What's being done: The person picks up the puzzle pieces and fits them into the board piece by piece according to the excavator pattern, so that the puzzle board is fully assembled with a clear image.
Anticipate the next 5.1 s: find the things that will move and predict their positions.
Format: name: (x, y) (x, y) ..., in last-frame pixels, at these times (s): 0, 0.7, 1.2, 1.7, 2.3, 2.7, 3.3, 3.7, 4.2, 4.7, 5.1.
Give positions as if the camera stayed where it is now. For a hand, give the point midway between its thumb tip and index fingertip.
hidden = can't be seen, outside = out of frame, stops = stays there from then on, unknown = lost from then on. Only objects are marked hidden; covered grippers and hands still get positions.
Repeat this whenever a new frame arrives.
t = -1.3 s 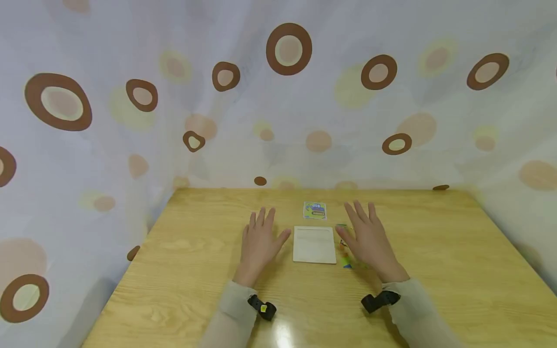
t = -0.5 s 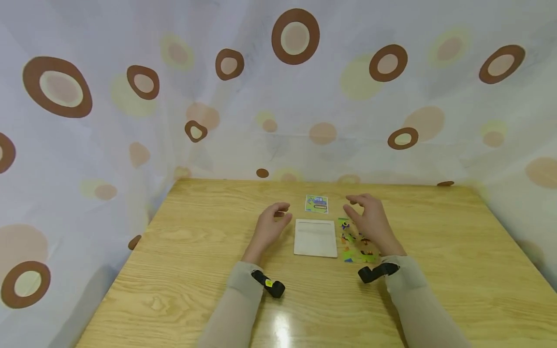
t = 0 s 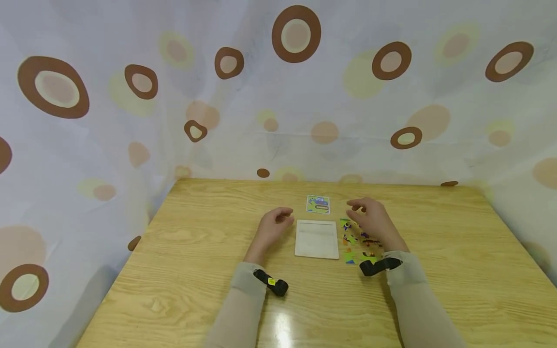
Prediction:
green corner puzzle piece with dark circle: (346, 225) (346, 225) (346, 226) (347, 225) (343, 222) (337, 221) (326, 222) (317, 224) (308, 231) stops
left hand: (299, 213) (302, 221) stops
right hand: (350, 206) (351, 218) (349, 221) (351, 222) (349, 218) (344, 217) (332, 219) (323, 220) (316, 227) stops

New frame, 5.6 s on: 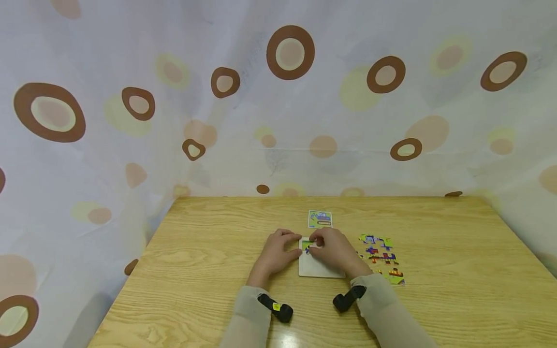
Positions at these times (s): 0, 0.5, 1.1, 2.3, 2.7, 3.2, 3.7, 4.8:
right hand: (314, 243) (314, 243) (320, 241) (357, 226) (365, 226) (371, 227) (373, 230) (373, 235)

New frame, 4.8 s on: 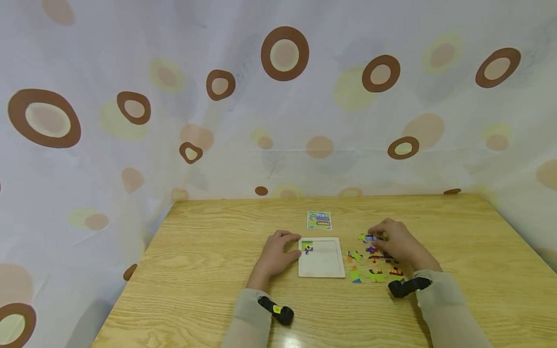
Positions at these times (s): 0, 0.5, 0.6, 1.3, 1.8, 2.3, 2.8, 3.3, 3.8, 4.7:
green puzzle piece with blue cab window: (367, 238) (366, 234) (366, 233) (357, 228) (343, 230) (332, 234) (322, 238) (321, 242) (319, 246) (318, 246)
right hand: (372, 234) (371, 232) (370, 231) (363, 225) (349, 229) (338, 232) (329, 236) (327, 240) stops

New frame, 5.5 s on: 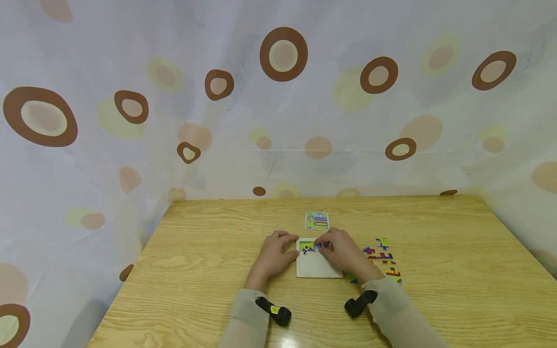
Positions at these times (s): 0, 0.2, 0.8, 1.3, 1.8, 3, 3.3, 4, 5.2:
right hand: (321, 244) (321, 243) (323, 244) (323, 241) (329, 234) (362, 228) (370, 229) (381, 231) (386, 239)

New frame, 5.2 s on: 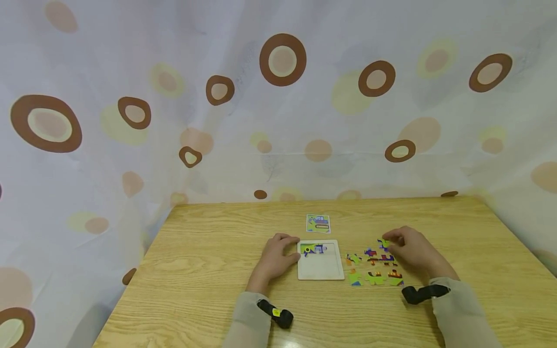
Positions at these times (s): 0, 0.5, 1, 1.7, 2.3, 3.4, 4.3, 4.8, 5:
green corner puzzle piece with blue patch: (385, 244) (384, 240) (377, 238) (362, 235) (347, 233) (328, 245) stops
right hand: (387, 241) (387, 238) (379, 236) (366, 233) (353, 230) (335, 241) (333, 244) stops

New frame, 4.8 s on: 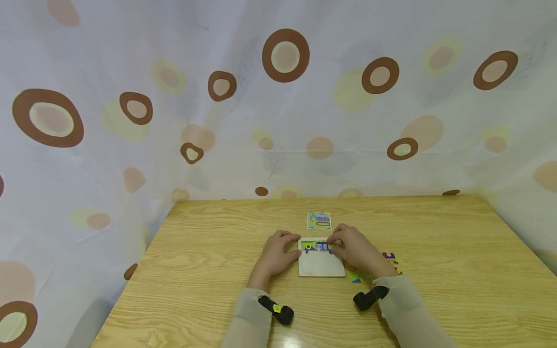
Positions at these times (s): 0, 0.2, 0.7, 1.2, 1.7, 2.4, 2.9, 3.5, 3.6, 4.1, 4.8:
green puzzle piece with orange patch: (354, 256) (354, 256) (354, 256) (354, 256) (354, 256) (355, 256) (353, 252) (336, 245) (333, 246) (317, 248) (309, 253)
right hand: (333, 243) (332, 243) (336, 238) (344, 237) (352, 243) (357, 253) (355, 250) (340, 244) (337, 244) (323, 246) (315, 251)

